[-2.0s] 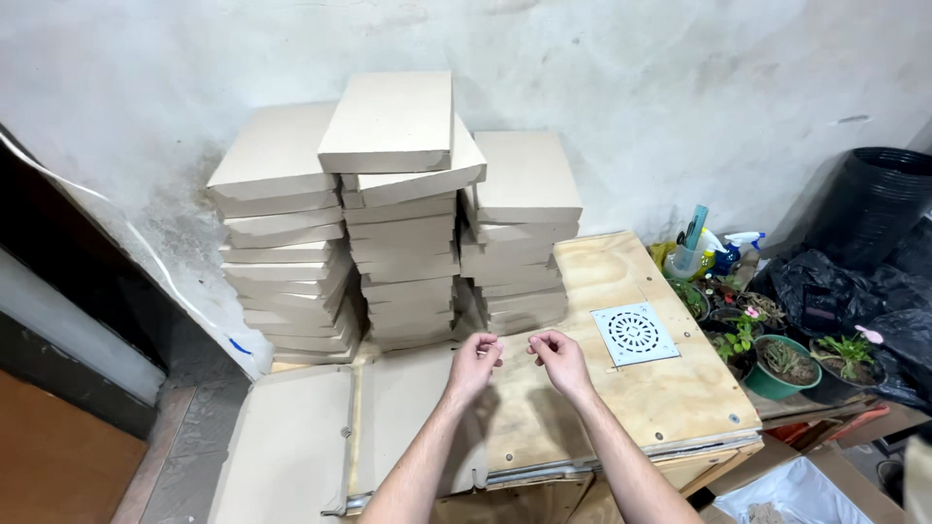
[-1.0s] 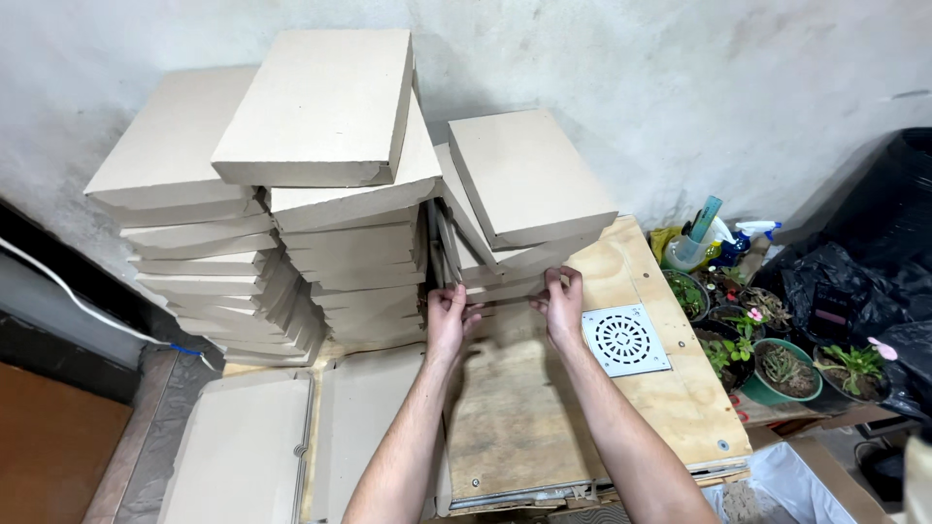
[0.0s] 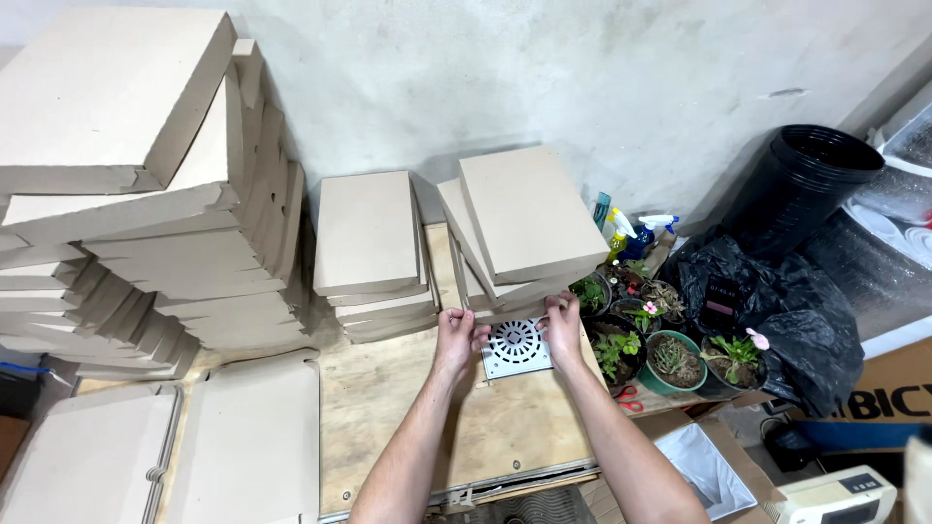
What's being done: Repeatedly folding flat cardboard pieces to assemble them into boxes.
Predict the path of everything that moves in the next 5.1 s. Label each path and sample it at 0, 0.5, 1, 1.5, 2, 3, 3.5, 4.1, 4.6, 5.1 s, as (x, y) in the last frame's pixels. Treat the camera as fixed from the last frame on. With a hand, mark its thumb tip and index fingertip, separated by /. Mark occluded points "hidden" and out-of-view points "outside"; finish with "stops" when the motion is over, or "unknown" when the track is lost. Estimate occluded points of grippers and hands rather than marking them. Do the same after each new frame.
stack of cardboard boxes: (521, 245) (517, 237) (481, 273) stops
cardboard box lid: (530, 210) (526, 210) (527, 227) (506, 288) (423, 394) (389, 442) (386, 440) (352, 407) (365, 444) (384, 481)
cardboard box bottom tray: hidden hidden hidden hidden hidden hidden (486, 380) (499, 405) (548, 390) (555, 392)
left hand: (469, 310)/(463, 311) (475, 307)/(451, 307) (500, 290)/(477, 277) (473, 340)/(447, 307) (393, 397)/(383, 396) (371, 432)/(369, 425) (357, 428)/(367, 429) (352, 397)/(350, 384) (390, 465)/(390, 465) (398, 459)/(398, 457)
right hand: (552, 298)/(559, 292) (540, 313)/(554, 296) (582, 267)/(580, 261) (568, 320)/(571, 312) (472, 395)/(484, 377) (432, 432)/(444, 411) (471, 429)/(484, 413) (434, 453)/(436, 430) (509, 424)/(512, 418) (465, 415)/(456, 412)

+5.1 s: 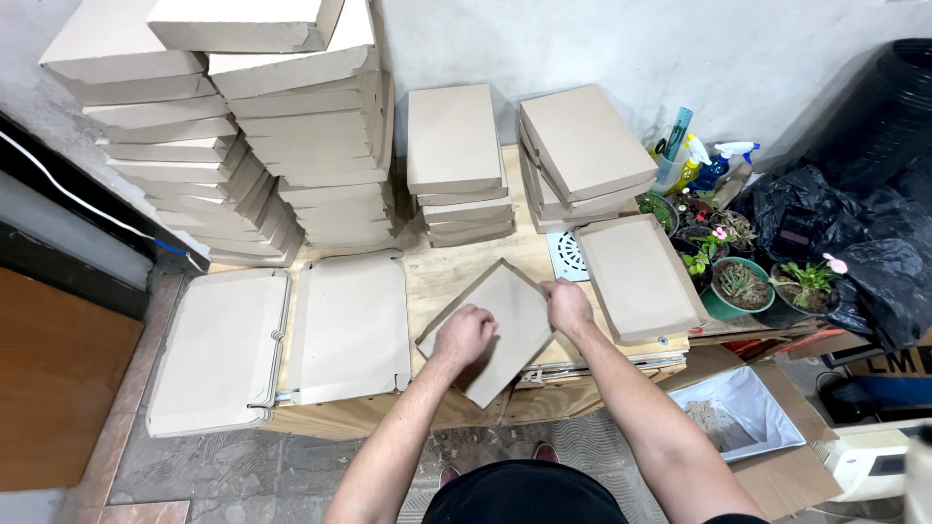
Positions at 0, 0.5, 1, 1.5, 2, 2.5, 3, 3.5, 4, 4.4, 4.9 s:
cardboard box lid: (491, 330) (517, 355) (519, 353) (519, 353) (514, 354) (526, 341) (522, 335) stops
left hand: (494, 326)/(493, 326) (469, 335)/(464, 325) (459, 289)/(461, 292) (467, 290)/(462, 291) (450, 297)/(452, 302) (456, 299)/(451, 309) (452, 302)/(456, 294) (455, 292)/(454, 296) (451, 295)/(448, 296) (444, 295)/(445, 302) (452, 303)/(448, 306)
right hand: (551, 300)/(541, 298) (517, 293)/(509, 286) (491, 317)/(479, 291) (491, 317)/(480, 289) (491, 317)/(490, 284) (472, 331)/(473, 302) (476, 341)/(463, 313) (475, 330)/(470, 294) (475, 331)/(472, 294) (486, 319)/(498, 283) (488, 318)/(494, 285)

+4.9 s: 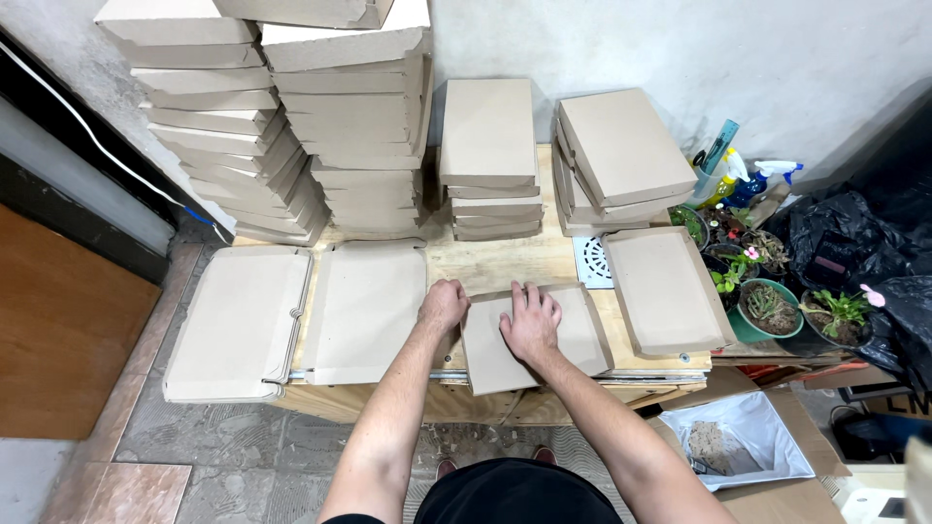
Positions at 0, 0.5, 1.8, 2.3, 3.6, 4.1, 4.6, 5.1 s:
right hand: (504, 317)/(513, 284) (491, 316)/(485, 310) (500, 317)/(497, 290) (501, 316)/(497, 286) (466, 331)/(464, 313) (487, 316)/(490, 289) (489, 316)/(493, 289) (513, 303)/(516, 280)

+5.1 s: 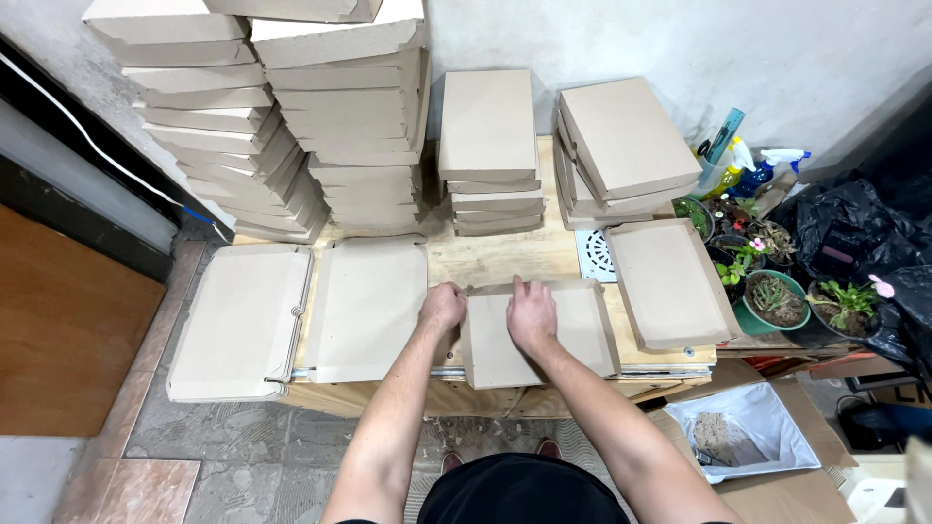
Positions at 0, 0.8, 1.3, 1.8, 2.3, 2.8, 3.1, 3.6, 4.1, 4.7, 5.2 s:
cardboard box lid: (539, 335) (538, 300) (550, 315) (525, 325) (444, 320) (435, 263) (482, 306) (503, 333) (524, 332) (481, 242) (458, 274)
left hand: (462, 299)/(463, 293) (497, 266)/(508, 288) (512, 301)/(494, 263) (456, 266)/(451, 260) (385, 260)/(384, 250) (381, 208)/(415, 223) (426, 265)/(431, 242) (458, 259)/(463, 258) (464, 260)/(462, 266) (438, 243)/(443, 233) (414, 276)/(419, 268)
right hand: (512, 301)/(516, 278) (572, 255)/(589, 267) (592, 291)/(598, 256) (556, 292)/(551, 255) (466, 280)/(483, 244) (439, 302)/(431, 272) (442, 307)/(440, 289) (485, 272)/(474, 259) (491, 270)/(483, 265) (529, 199)/(533, 197) (499, 252)/(509, 239)

